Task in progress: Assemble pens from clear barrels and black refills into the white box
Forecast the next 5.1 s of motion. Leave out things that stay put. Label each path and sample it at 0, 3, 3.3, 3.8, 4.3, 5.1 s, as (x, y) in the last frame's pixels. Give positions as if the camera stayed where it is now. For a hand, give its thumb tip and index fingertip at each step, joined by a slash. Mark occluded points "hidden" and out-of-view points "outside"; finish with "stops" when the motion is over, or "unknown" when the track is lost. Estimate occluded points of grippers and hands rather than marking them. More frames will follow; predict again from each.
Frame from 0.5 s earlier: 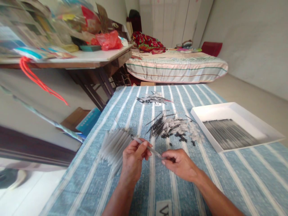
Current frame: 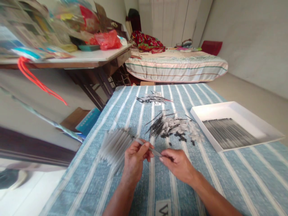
clear pen with black refill: (152, 150) (228, 127) hidden hidden hidden hidden
right hand: (162, 159)/(163, 164) (234, 128)/(234, 133) (220, 129)/(219, 134) (173, 137)/(177, 144) (179, 133)/(179, 139) (173, 133)/(172, 133)

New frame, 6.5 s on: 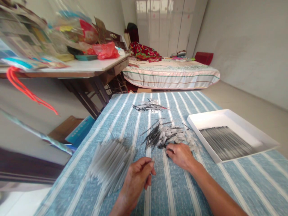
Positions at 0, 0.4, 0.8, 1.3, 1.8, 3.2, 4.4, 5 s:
clear pen barrel: (148, 172) (148, 171) (147, 171) (148, 172) (148, 172) (144, 167) (152, 169) (153, 172)
left hand: (155, 162)/(156, 167) (153, 163)/(155, 168) (153, 162)/(154, 168) (154, 163)/(155, 167) (154, 163)/(155, 167) (146, 163)/(149, 160) (159, 170)/(161, 166) (160, 173)/(162, 173)
right hand: (169, 150)/(169, 153) (168, 143)/(167, 145) (167, 145)/(165, 146) (165, 147)/(163, 148) (161, 154)/(157, 154) (175, 140)/(173, 140) (162, 162)/(164, 159) (162, 169)/(164, 165)

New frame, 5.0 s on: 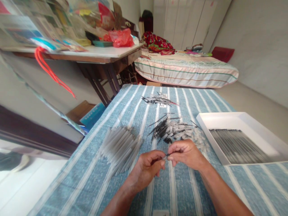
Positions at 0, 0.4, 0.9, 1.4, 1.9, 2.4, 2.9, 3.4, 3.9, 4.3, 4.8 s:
clear pen barrel: (158, 160) (158, 161) (158, 162) (158, 161) (159, 162) (158, 161) (158, 161) (159, 160) (162, 161) (148, 159) (149, 149)
small black pen tip: (167, 155) (167, 156) (167, 158) (167, 156) hidden hidden hidden hidden hidden hidden (144, 132)
left hand: (165, 162)/(167, 162) (164, 163)/(167, 164) (165, 164)/(168, 166) (164, 164)/(165, 163) (165, 164)/(166, 164) (164, 164)/(165, 164) (164, 163)/(165, 169) (162, 165)/(162, 167) (162, 165)/(161, 170) (154, 148)/(154, 154) (151, 144)/(150, 147)
right hand: (168, 159)/(170, 156) (168, 161)/(168, 158) (167, 160)/(169, 161) (166, 157)/(166, 158) (165, 156)/(169, 162) (164, 156)/(169, 162) (164, 158)/(169, 163) (164, 153)/(170, 163) (164, 152)/(171, 161) (178, 138)/(182, 145) (188, 137)/(186, 139)

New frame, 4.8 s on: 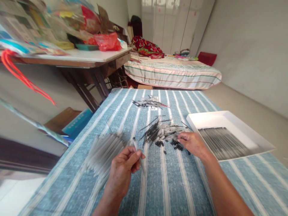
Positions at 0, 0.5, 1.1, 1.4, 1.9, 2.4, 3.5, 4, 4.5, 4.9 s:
clear pen barrel: (140, 157) (139, 157) (135, 153) (134, 153) (136, 154) (137, 153) (216, 126) (225, 136) hidden hidden
small black pen tip: (134, 139) (130, 142) (114, 150) (112, 150) (115, 150) (117, 152) hidden hidden hidden hidden
left hand: (142, 151)/(140, 154) (142, 152)/(142, 154) (133, 150)/(130, 150) (131, 150)/(128, 149) (134, 150)/(132, 150) (136, 151)/(135, 152) unknown
right hand: (179, 139)/(178, 141) (175, 140)/(173, 140) (158, 157)/(161, 155) (158, 157)/(161, 155) (154, 159)/(157, 157) (154, 157)/(156, 156) (220, 131)/(216, 129) (229, 139)/(227, 139) (229, 138)/(228, 142) (210, 139)/(209, 140)

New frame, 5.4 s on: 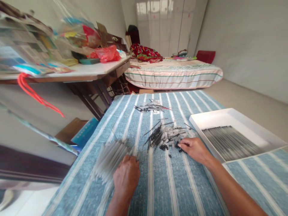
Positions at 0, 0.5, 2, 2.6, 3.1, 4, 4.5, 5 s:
clear pen barrel: hidden (146, 158) (151, 162) (153, 161) (150, 163) (154, 167) stops
black pen refill: hidden hidden (163, 147) (158, 152) hidden hidden hidden hidden
left hand: (137, 161)/(136, 166) (146, 161)/(147, 161) (156, 161)/(158, 161) (157, 162)/(160, 162) (153, 163)/(156, 160) (160, 169)/(163, 169) (161, 170)/(164, 177) (159, 167)/(162, 175)
right hand: (180, 144)/(181, 150) (161, 148)/(159, 149) (167, 137)/(169, 145) (161, 144)/(162, 151) (168, 154)/(167, 156) (163, 160)/(163, 161) (162, 163)/(162, 165) (160, 162)/(159, 164)

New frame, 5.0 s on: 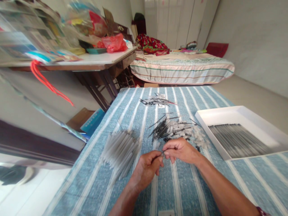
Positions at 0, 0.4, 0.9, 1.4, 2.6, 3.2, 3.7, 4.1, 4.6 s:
clear pen barrel: (158, 157) (158, 158) (157, 157) (158, 158) (157, 155) (161, 155) (160, 151) (157, 150) (141, 147)
small black pen tip: (163, 152) hidden hidden hidden hidden hidden hidden hidden (139, 129)
left hand: (163, 158)/(165, 165) (163, 159)/(163, 169) (162, 159)/(163, 168) (162, 160)/(163, 166) (161, 158)/(163, 163) (161, 161)/(159, 170) (160, 156)/(158, 166) unknown
right hand: (165, 152)/(163, 155) (163, 154)/(164, 157) (161, 153)/(166, 159) (161, 152)/(168, 160) (161, 151)/(165, 157) (162, 147)/(169, 154) (161, 142)/(162, 145) (157, 147)/(157, 149) (163, 144)/(159, 143)

